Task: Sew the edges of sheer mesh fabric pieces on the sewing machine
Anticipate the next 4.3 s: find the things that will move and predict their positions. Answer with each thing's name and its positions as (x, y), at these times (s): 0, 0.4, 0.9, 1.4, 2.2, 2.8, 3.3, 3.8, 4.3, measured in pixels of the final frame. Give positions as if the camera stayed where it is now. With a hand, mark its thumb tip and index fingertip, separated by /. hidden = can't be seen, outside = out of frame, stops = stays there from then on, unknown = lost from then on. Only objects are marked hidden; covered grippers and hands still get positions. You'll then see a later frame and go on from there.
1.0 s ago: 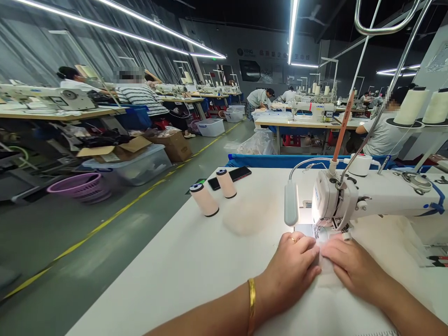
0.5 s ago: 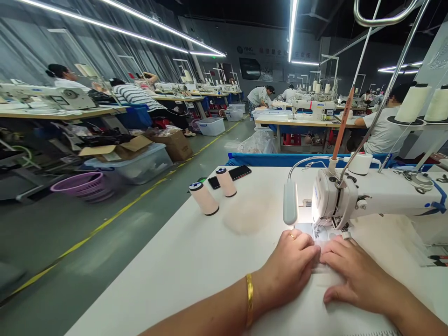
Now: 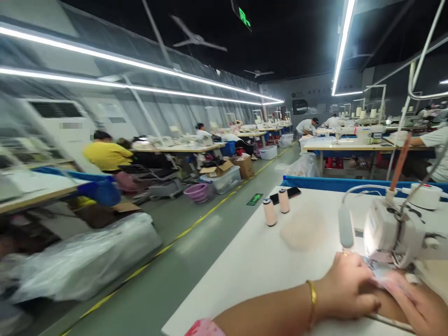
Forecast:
sheer pale mesh fabric piece: (382, 275) (377, 270) (373, 286) (371, 284) (370, 279) (368, 274) (367, 275) (369, 280) (368, 276)
left hand: (379, 312)/(369, 284) (368, 272)/(368, 280) (365, 293)/(374, 303) (361, 278)/(369, 285) (359, 272)/(363, 281) (362, 273)/(359, 262) (363, 303)/(365, 298) (363, 291)/(365, 295) (361, 291)/(370, 302)
right hand: (385, 289)/(375, 280) (386, 269)/(379, 281) (381, 313)/(378, 305) (379, 300)/(372, 290) (380, 289)/(370, 282) (381, 287)/(371, 279) (385, 294)/(365, 277) (390, 298)/(377, 303) (391, 294)/(378, 299)

